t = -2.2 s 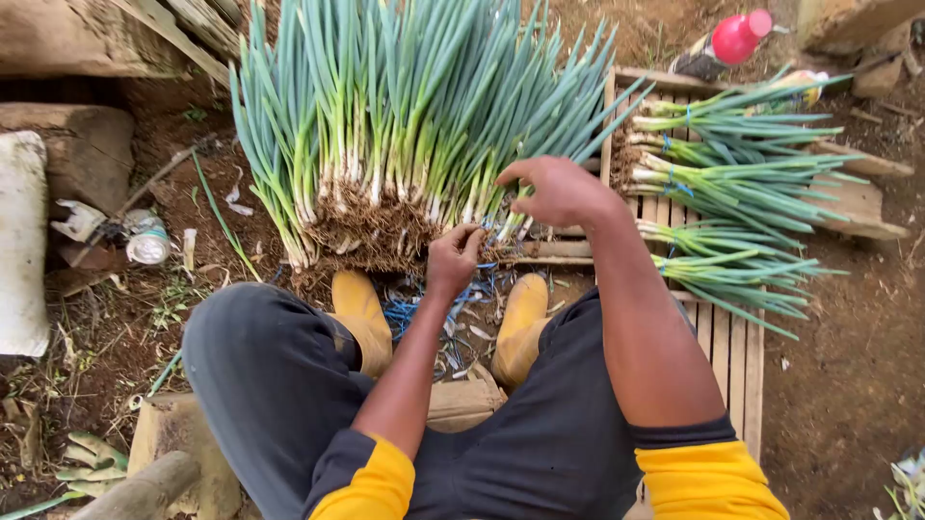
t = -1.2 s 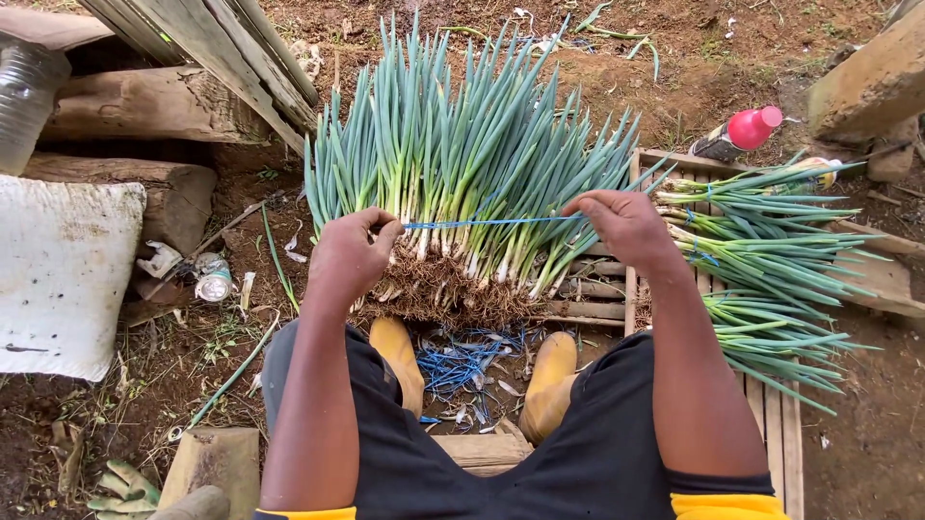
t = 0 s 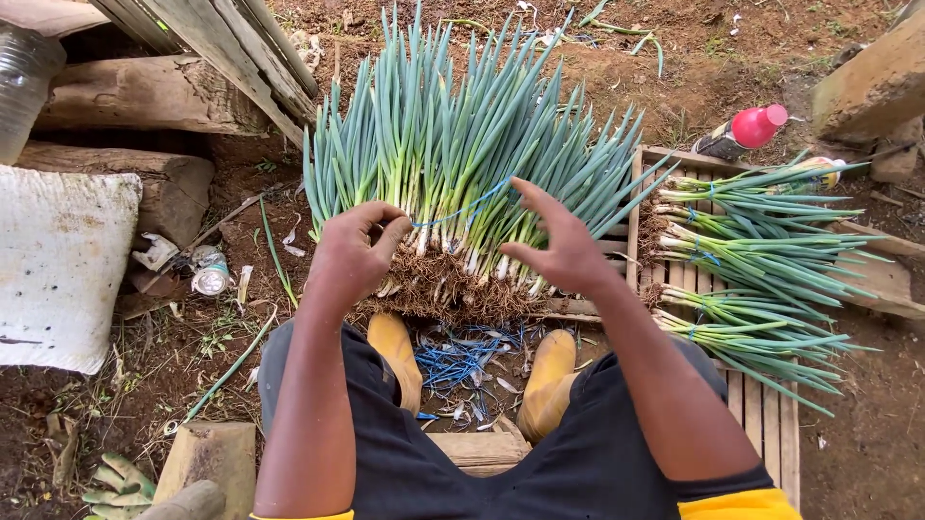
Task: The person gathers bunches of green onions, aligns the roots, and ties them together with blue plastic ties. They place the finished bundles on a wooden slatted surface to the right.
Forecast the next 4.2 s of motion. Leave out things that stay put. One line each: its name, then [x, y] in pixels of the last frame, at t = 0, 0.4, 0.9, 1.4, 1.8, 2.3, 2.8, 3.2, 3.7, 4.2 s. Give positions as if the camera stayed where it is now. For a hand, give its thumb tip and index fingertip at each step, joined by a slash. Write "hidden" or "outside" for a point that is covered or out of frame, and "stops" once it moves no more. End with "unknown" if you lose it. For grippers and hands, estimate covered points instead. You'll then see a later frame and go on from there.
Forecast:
blue plastic tie: [465, 208] [448, 236] [461, 218] [441, 248] [469, 226] [527, 194] [663, 128] [675, 148] [632, 174] [644, 171]
left hand: [403, 221]/[410, 228] [424, 225]/[431, 230] [417, 199]/[427, 206] [409, 199]/[424, 205] [470, 224]/[478, 235] [474, 243]/[477, 252] [456, 361]/[460, 360] [459, 385]/[450, 359] [471, 330]/[469, 323] [487, 298]/[484, 285]
right hand: [499, 248]/[513, 179] [484, 245]/[468, 232] [487, 230]/[470, 235] [463, 266]/[449, 249] [474, 245]/[470, 225] [582, 180]/[575, 180] [645, 165]/[645, 154] [652, 180]/[644, 182] [623, 190]/[617, 188] [639, 180]/[634, 176]

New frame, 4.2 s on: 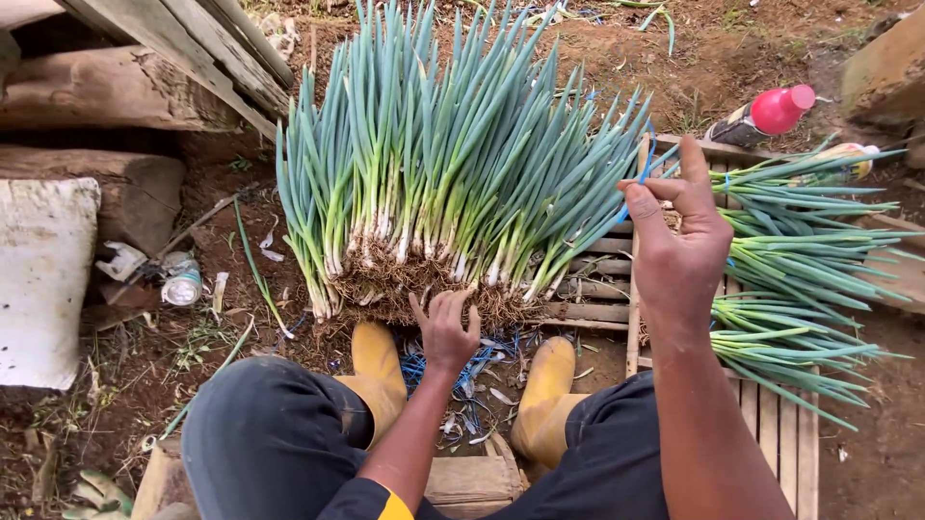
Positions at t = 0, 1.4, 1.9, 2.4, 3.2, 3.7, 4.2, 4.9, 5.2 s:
blue plastic tie: [643, 176] [676, 163] [660, 166] [698, 154] [603, 212] hidden hidden hidden hidden
bunch of green onions: [426, 173] [422, 179] [437, 178] [439, 109] [436, 159] [422, 159] [441, 162] [466, 167] [481, 170]
left hand: [473, 308]/[470, 293] [442, 229]/[428, 212] [450, 235]/[437, 221] [387, 166]/[382, 153] [358, 186]/[361, 165] [355, 189]/[361, 162] [368, 188]/[375, 169] [394, 186]/[404, 172] [405, 192]/[414, 177]
right hand: [637, 187]/[630, 182] [655, 185]/[652, 184] [642, 184]/[637, 180] [666, 184]/[670, 173] [576, 156]/[583, 125] [570, 162]/[565, 158] [589, 158]/[580, 154] [617, 159]/[618, 158] [637, 152]/[637, 146]

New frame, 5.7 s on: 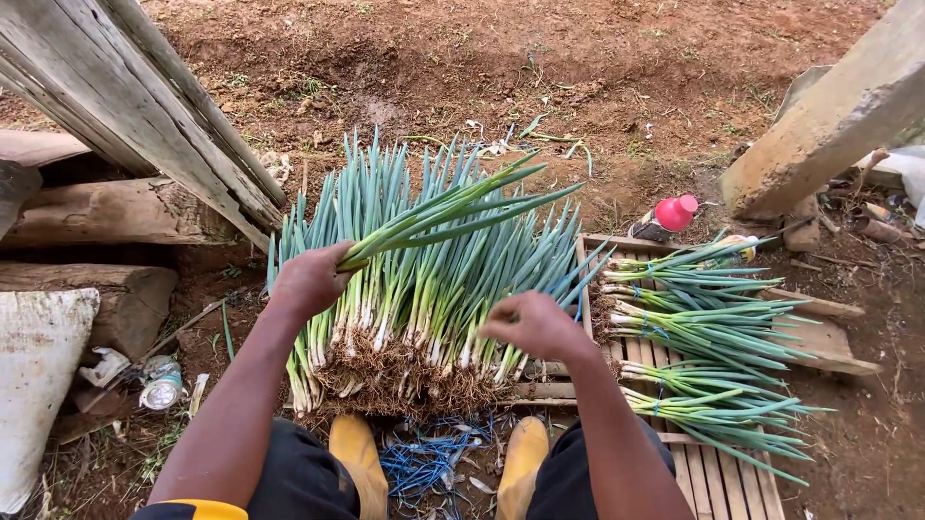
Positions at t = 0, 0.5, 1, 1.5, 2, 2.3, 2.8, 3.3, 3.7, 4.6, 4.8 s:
bunch of green onions: [419, 224] [444, 266] [456, 275] [463, 276] [477, 276] [436, 265] [356, 194] [273, 223] [249, 231] [263, 214] [273, 213]
left hand: [357, 275]/[359, 252] [387, 302]/[393, 291] [395, 305]/[403, 292] [407, 309]/[410, 305] [428, 309]/[429, 308] [381, 307]/[377, 310] [374, 241]/[363, 258] [301, 223]/[298, 221] [283, 234]/[275, 229] [279, 234]/[272, 234] [289, 233]/[281, 236]
right hand: [485, 333]/[484, 337] [555, 246]/[558, 232] [554, 254]/[552, 251] [560, 241]/[560, 236] [576, 232]/[584, 231] [639, 228]/[647, 234] [507, 325]/[498, 318] [491, 317]/[488, 315] [422, 329]/[424, 340] [393, 324]/[397, 335] [389, 320]/[398, 316]

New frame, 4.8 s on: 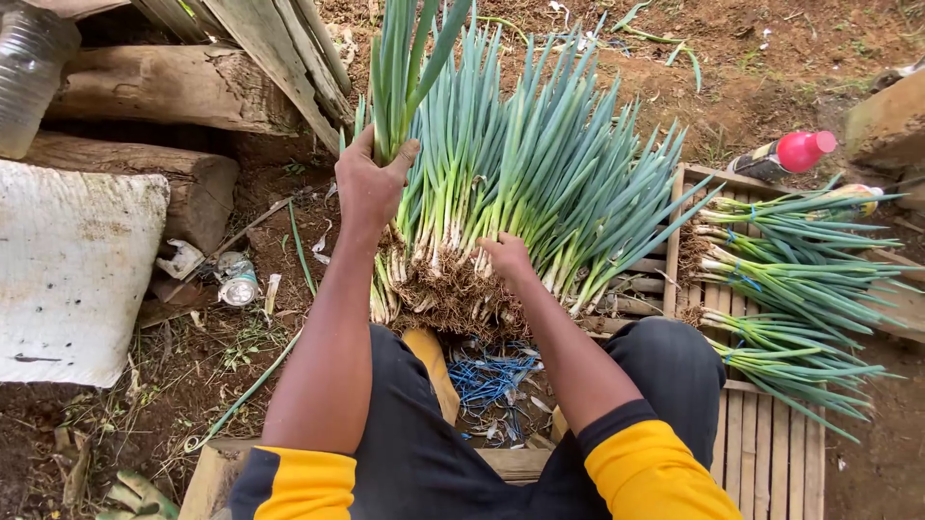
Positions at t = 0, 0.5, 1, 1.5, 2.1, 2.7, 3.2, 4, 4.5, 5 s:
bunch of green onions: [396, 116] [476, 116] [556, 123] [593, 123] [617, 122] [615, 111] [602, 121] [487, 94] [582, 139] [627, 166]
small bunch of green onions: [506, 199] [563, 133] [588, 134] hidden hidden hidden hidden hidden hidden hidden
left hand: [414, 143]/[402, 145] [511, 159]/[489, 179] [580, 173]/[568, 178] [629, 171]/[614, 170] [626, 174]/[634, 172] [626, 163]/[639, 166] [622, 169]/[614, 157] [521, 116]/[521, 114] [593, 175]/[604, 170] [657, 214]/[664, 199]
right hand: [478, 243]/[484, 239] [540, 212]/[543, 236] [583, 223]/[576, 223] [588, 229]/[589, 215] [610, 223]/[612, 221] [642, 200]/[622, 205] [631, 200]/[618, 203] [591, 429]/[597, 436] [631, 255]/[608, 231] [636, 249]/[640, 228]

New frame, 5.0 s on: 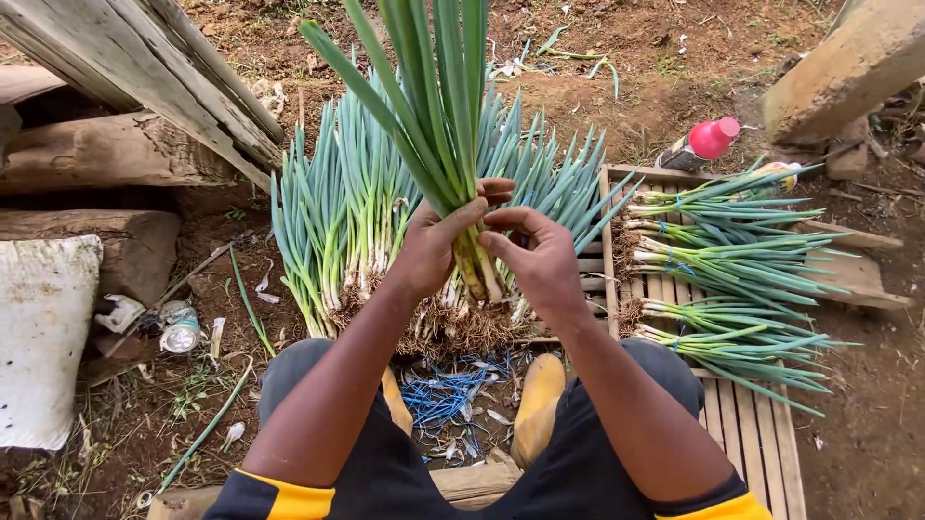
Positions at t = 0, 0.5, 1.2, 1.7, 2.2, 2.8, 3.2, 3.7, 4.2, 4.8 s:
blue plastic tie: hidden hidden hidden hidden [507, 193] [492, 249] [550, 248] [473, 349] [514, 328] [561, 303]
bunch of green onions: [448, 166] [447, 171] [456, 174] [460, 168] [425, 158] [380, 151] [394, 156] [297, 137] [354, 136] [460, 166]
left hand: [481, 206]/[488, 192] [475, 214]/[485, 181] [488, 205]/[498, 180] [488, 198]/[494, 178] [455, 180]/[459, 168] [409, 156]/[417, 171] [423, 164]/[430, 166] [314, 141]/[328, 145] [394, 162]/[396, 169] [490, 204]/[485, 213]
right hand: [474, 241]/[482, 222] [483, 223]/[485, 217] [486, 214]/[486, 212] [495, 212]/[499, 214] [507, 205]/[497, 209] [504, 229]/[498, 233] [470, 262]/[465, 268] [424, 446]/[437, 447] [485, 271]/[473, 260] [443, 302]/[455, 270]

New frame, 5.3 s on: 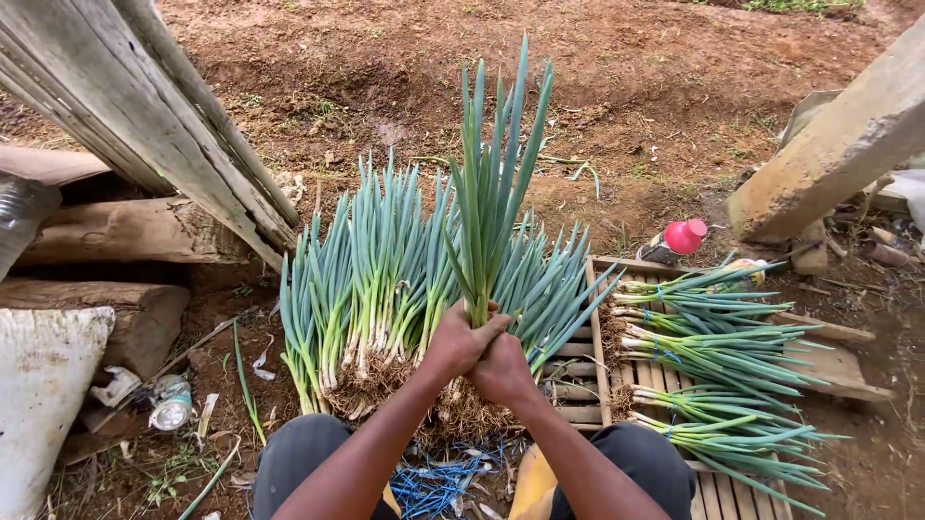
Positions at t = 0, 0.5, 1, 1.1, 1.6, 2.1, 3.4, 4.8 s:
blue plastic tie: [540, 372] [524, 361] [509, 350] [516, 341] [507, 317] [489, 294] [482, 273] [540, 256]
bunch of green onions: [483, 253] [442, 240] [500, 267] [503, 268] [482, 264] [437, 232] [460, 238] [471, 215]
left hand: [511, 323]/[496, 313] [480, 277]/[485, 301] [527, 319]/[520, 320] [521, 326]/[511, 328] [501, 319]/[492, 322] [455, 282]/[452, 290] [495, 279]/[485, 293] [490, 261]/[485, 265]
right hand: [455, 356]/[462, 360] [456, 348]/[473, 312] [534, 329]/[534, 322] [535, 332]/[534, 319] [524, 322]/[516, 304] [532, 315]/[527, 313] [488, 267]/[474, 266] [581, 209]/[557, 208]

